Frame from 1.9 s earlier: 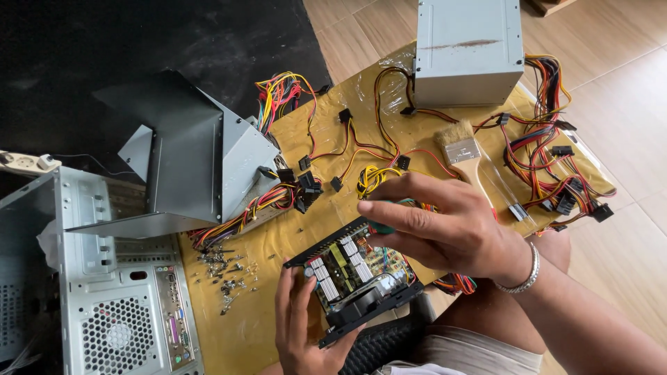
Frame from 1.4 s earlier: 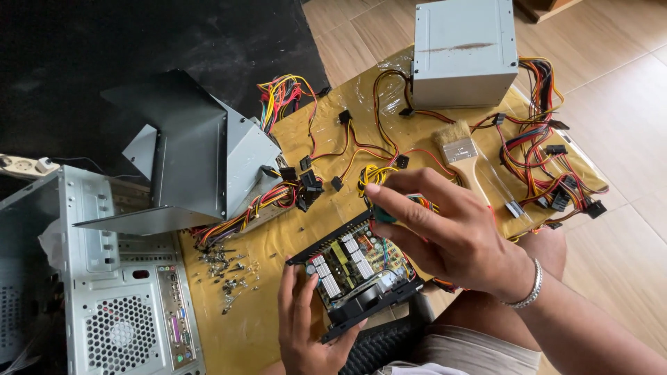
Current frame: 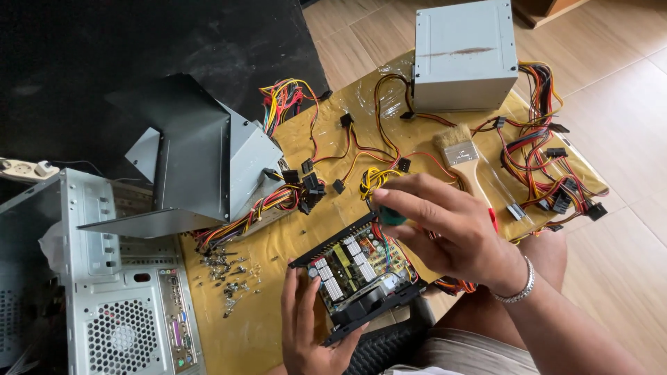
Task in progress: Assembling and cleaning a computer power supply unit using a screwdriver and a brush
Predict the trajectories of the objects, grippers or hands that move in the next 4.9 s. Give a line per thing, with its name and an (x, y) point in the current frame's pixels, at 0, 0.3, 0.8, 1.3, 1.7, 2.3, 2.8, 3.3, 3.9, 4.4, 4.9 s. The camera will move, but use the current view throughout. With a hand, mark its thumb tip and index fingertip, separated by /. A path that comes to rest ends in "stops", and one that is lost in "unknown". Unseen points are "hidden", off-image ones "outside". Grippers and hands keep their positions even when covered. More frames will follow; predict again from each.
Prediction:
green-handled screwdriver: (389, 216) (391, 216) (382, 212) (380, 209) (379, 211) (388, 215) (396, 207) (387, 203) (382, 196) (396, 204) (419, 318)
small screw: (275, 258) (275, 258) (275, 258) (275, 258) (275, 258) hidden hidden hidden hidden hidden (274, 325)
left hand: (363, 322)/(315, 280) (361, 321)/(315, 279) (362, 323)/(315, 280) (361, 322)/(315, 281) (323, 348)/(288, 306) (266, 268)/(268, 269) (279, 264)/(280, 268) (288, 289)/(286, 281) (289, 295)/(290, 287) (276, 309)/(276, 297) (274, 332)/(276, 323)
right hand: (384, 231)/(379, 191) (385, 229)/(387, 186) (376, 229)/(368, 187) (377, 218)/(372, 180) (375, 217)/(384, 178) (384, 212)/(403, 174) (368, 220)/(390, 182) (372, 220)/(371, 176) (373, 214)/(376, 170) (392, 217)/(402, 174) (458, 330)/(441, 269)

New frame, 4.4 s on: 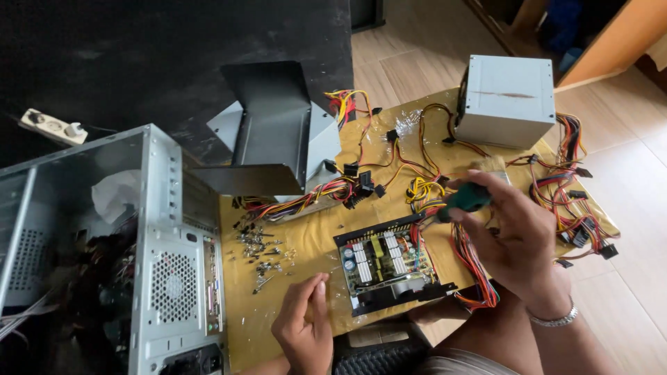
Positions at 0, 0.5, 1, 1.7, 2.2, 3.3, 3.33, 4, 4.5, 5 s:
green-handled screwdriver: (462, 201) (480, 296) (469, 300) (471, 290) (456, 276) (399, 276) (396, 277) (386, 279) (378, 276) (351, 283)
small screw: hidden (324, 298) (336, 305) (338, 307) (336, 314) hidden hidden hidden hidden hidden
left hand: (321, 286)/(323, 275) (321, 305)/(323, 297) (331, 313)/(334, 302) (335, 317)/(336, 306) (336, 322)/(337, 316) (349, 332)/(340, 313) (347, 331)/(338, 312) (346, 322)/(336, 306) (344, 324)/(336, 309) (326, 326)/(328, 310)
right hand: (454, 213)/(474, 175) (528, 301)/(500, 260) (512, 311)/(543, 267) (515, 297)/(545, 258) (503, 262)/(527, 251) (416, 292)/(435, 245) (410, 293)/(427, 247) (403, 303)/(401, 252) (384, 288)/(394, 245) (349, 291)/(360, 254)

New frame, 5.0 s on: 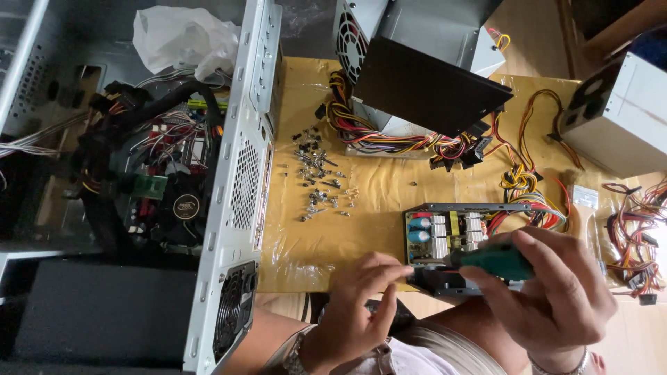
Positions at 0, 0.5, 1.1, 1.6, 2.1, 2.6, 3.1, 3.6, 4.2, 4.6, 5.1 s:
green-handled screwdriver: (487, 260) (476, 258) (477, 265) (476, 264) (464, 279) (470, 265) (475, 260) (479, 254) (479, 261) (482, 259) (472, 247)
left hand: (402, 287)/(411, 272) (432, 270)/(438, 260) (433, 273)/(438, 257) (435, 273)/(438, 254) (436, 275)/(449, 255) (465, 283)/(467, 244) (457, 278)/(467, 243) (460, 276)/(468, 241) (456, 279)/(466, 246) (456, 275)/(464, 242) (454, 273)/(459, 237)
right hand: (472, 266)/(524, 236) (484, 279)/(499, 232) (456, 278)/(506, 239) (450, 273)/(479, 241) (446, 290)/(479, 255) (465, 286)/(478, 241) (468, 281)/(484, 234) (471, 267)/(498, 232) (480, 272)/(508, 249) (461, 270)/(505, 251) (476, 265)/(500, 236)

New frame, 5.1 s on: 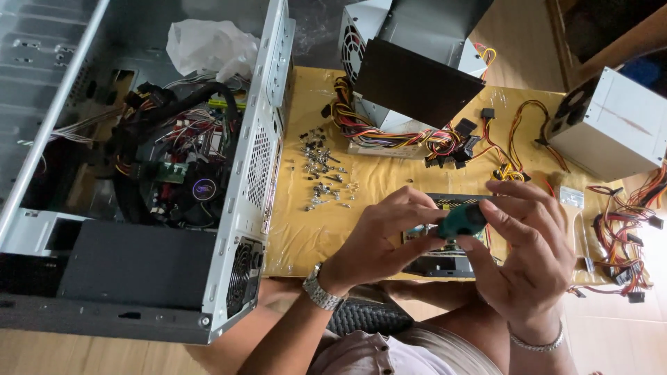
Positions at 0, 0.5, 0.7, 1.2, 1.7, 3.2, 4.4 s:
green-handled screwdriver: (460, 222) (473, 225) (470, 230) (467, 238) (481, 237) (616, 338) (612, 324)
open black power supply with circuit board and cables: (443, 242) (443, 242) (443, 242) (443, 242) (449, 240) (477, 246) (477, 246)
small screw: (410, 180) (410, 180) (410, 180) (410, 180) (410, 180) (410, 180) (467, 285)
left hand: (445, 250)/(450, 217) (449, 245)/(460, 217) (451, 250)/(462, 222) (429, 297)/(410, 203) (432, 289)/(412, 201) (412, 224)/(417, 185) (480, 296)/(467, 284)
right hand: (463, 238)/(482, 211) (453, 232)/(508, 224) (453, 233)/(502, 226) (458, 249)/(477, 220) (455, 237)/(506, 219) (643, 348)/outside outside/(664, 300)

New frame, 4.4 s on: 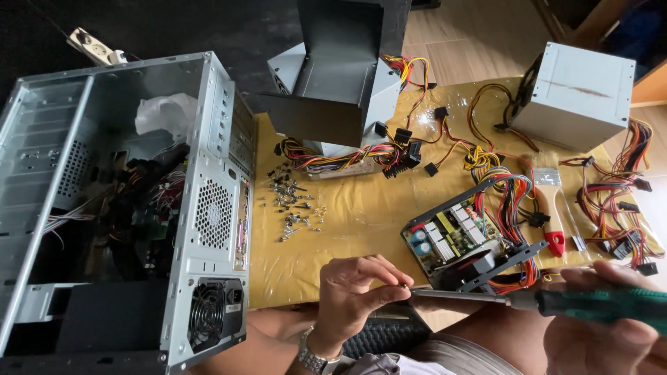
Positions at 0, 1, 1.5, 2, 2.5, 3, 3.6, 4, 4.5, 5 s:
green-handled screwdriver: (558, 302) (552, 300) (534, 275) (503, 243) (455, 213) (453, 208) (436, 208) (434, 201) (435, 208) (430, 214)
small screw: (405, 286) (412, 289) (403, 282) (406, 247) hidden hidden hidden hidden hidden hidden
left hand: (408, 295)/(395, 285) (418, 296)/(401, 292) (411, 288)/(394, 288) (404, 275)/(385, 254) (395, 269)/(382, 258) stops
right hand: (641, 320)/(611, 269) (622, 314)/(600, 272) (577, 283)/(626, 259) (515, 256)/(583, 235) (450, 231)/(484, 195) (448, 222)/(482, 187) (423, 216)/(446, 180) (427, 214)/(442, 178) (428, 220)/(447, 185) (431, 227)/(443, 191)

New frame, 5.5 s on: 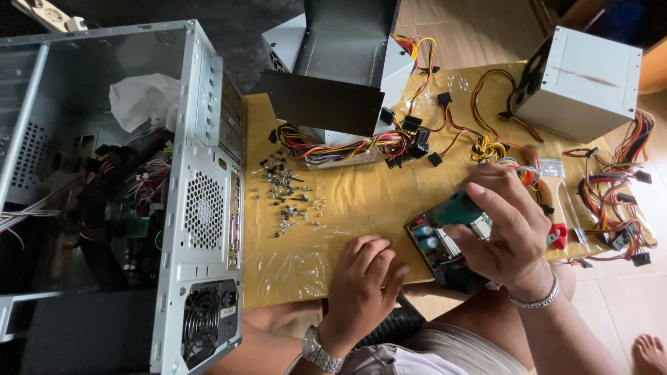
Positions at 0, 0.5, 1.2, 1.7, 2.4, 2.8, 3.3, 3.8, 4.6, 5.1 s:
right hand: (455, 228)/(471, 183) (449, 229)/(471, 186) (443, 222)/(471, 190) (428, 224)/(473, 192) (438, 219)/(460, 186) (435, 221)/(460, 185) (427, 219)/(469, 191) (434, 222)/(459, 191) (432, 221)/(463, 186) (425, 218)/(462, 183)

